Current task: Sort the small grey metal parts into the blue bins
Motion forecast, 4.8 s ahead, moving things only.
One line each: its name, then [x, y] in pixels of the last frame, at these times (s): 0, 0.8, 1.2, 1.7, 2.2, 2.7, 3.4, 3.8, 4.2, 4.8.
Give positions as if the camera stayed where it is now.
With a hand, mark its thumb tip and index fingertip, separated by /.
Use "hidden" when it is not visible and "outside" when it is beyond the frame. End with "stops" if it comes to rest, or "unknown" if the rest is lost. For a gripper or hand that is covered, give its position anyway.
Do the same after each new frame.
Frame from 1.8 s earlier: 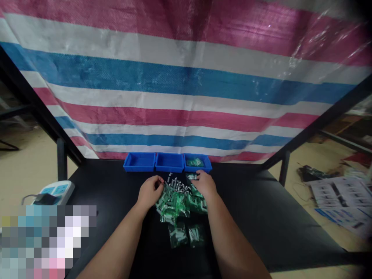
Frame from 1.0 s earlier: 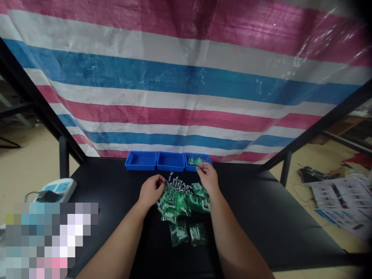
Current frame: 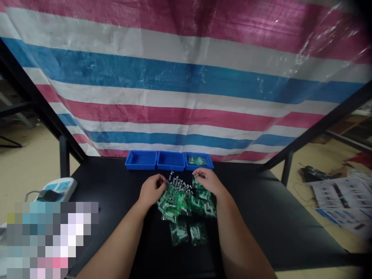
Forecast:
green plastic bag of parts: [171, 191] [171, 191] [169, 191] [172, 189] [194, 160] [196, 161] [196, 161] hidden hidden hidden
green plastic bag of parts: [166, 201] [166, 201] [166, 201] [166, 201] [166, 201] [166, 201] [169, 193] [196, 161] stops
left hand: [164, 183]/[165, 182] [164, 183]/[165, 182] [164, 183]/[165, 182] [165, 180]/[166, 182] [158, 173]/[163, 179] [160, 174]/[164, 180] stops
right hand: [195, 177]/[192, 175] [187, 176]/[188, 173] [173, 190]/[167, 184] [170, 190]/[166, 183] [197, 163]/[200, 162] [176, 185]/[176, 180] [171, 187]/[165, 186] [206, 162]/[205, 159] [195, 167]/[194, 163] [200, 165]/[197, 163]

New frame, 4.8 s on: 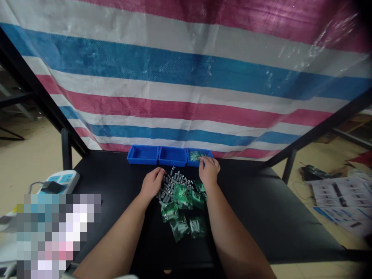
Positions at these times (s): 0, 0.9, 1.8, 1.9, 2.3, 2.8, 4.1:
green plastic bag of parts: [181, 192] [181, 188] [199, 158] [199, 157] [199, 157] hidden hidden
green plastic bag of parts: [200, 187] [200, 187] [200, 187] [200, 187] [202, 183] [199, 158] [200, 157]
right hand: [202, 161]/[199, 159] [181, 187]/[178, 182] [202, 162]/[202, 159] [197, 171]/[199, 168] [203, 182]/[198, 177] [208, 160]/[205, 161] [187, 207]/[186, 194]

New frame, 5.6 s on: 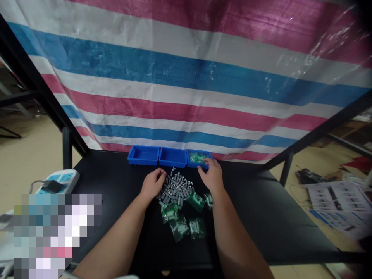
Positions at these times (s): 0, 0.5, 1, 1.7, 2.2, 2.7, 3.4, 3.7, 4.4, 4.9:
green plastic bag of parts: [196, 201] [199, 200] [201, 158] [200, 158] [200, 158] hidden hidden hidden hidden hidden
green plastic bag of parts: [209, 200] [209, 200] [209, 200] [209, 200] [214, 196] [206, 164] [199, 160] [199, 160] hidden hidden
green plastic bag of parts: [197, 228] [197, 228] [197, 228] [197, 228] [197, 228] [197, 228] [197, 228] [196, 228] [191, 206] [203, 193]
right hand: [200, 166]/[203, 161] [197, 200]/[196, 189] [209, 162]/[206, 161] [207, 164]/[206, 159] [209, 199]/[211, 189] [214, 165]/[210, 162] [203, 180]/[202, 174] [201, 240]/[191, 216] [193, 213]/[187, 196] [209, 197]/[204, 194]

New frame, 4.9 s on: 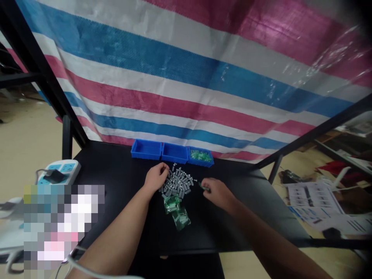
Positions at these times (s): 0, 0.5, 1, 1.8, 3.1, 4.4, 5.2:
green plastic bag of parts: [203, 187] [202, 156] [201, 156] [201, 156] hidden hidden hidden
green plastic bag of parts: [181, 219] [181, 219] [181, 219] [202, 178] [201, 156] hidden hidden
green plastic bag of parts: [172, 205] [172, 205] [172, 205] [172, 205] [168, 206] [201, 156] [203, 155]
right hand: [209, 191]/[204, 188] [210, 159]/[206, 157] [197, 177]/[197, 171] [206, 179]/[202, 177] [174, 202]/[173, 201] [190, 164]/[188, 160] [181, 164]/[179, 165]

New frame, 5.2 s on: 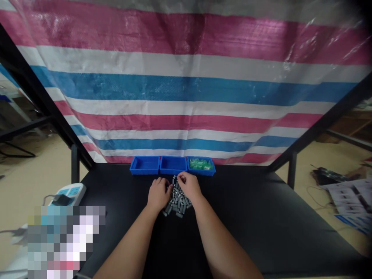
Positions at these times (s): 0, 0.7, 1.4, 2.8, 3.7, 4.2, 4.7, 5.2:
small grey metal part: hidden hidden hidden hidden [163, 189] [155, 171] [153, 169] [151, 168]
small grey metal part: hidden hidden hidden hidden [177, 178] [178, 169] [175, 165] [175, 165]
left hand: [171, 185]/[169, 185] [149, 169]/[146, 165] [165, 187]/[166, 183] [149, 172]/[150, 167] [162, 192]/[164, 188] [157, 173]/[154, 173] [155, 172]/[153, 164] [171, 186]/[176, 179]
right hand: [179, 177]/[177, 178] [180, 177]/[179, 165] [177, 182]/[172, 176] [181, 177]/[178, 168] [177, 180]/[176, 178] [179, 174]/[177, 172] [178, 175]/[175, 173] [175, 183]/[175, 186]

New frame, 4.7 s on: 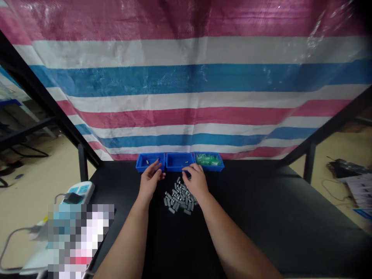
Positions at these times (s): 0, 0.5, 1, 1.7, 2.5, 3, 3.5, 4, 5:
small grey metal part: hidden hidden [185, 173] [186, 163] [184, 160] stops
small grey metal part: hidden hidden hidden [165, 170] [149, 165] [150, 161] [150, 161] [150, 161] hidden
small grey metal part: hidden hidden hidden hidden hidden hidden hidden [177, 182] [151, 163]
left hand: [162, 169]/[158, 161] [178, 183]/[183, 176] [175, 182]/[181, 182] [164, 171]/[167, 169] [159, 168]/[156, 166] [159, 168]/[158, 165] [173, 186]/[179, 183] [177, 183]/[180, 177] [152, 165]/[148, 162]
right hand: [185, 172]/[182, 170] [182, 180]/[182, 183] [185, 174]/[184, 175] [186, 172]/[184, 166] [187, 171]/[185, 163] [189, 171]/[185, 169] [185, 187]/[179, 184] [182, 180]/[180, 179] [183, 174]/[181, 173]

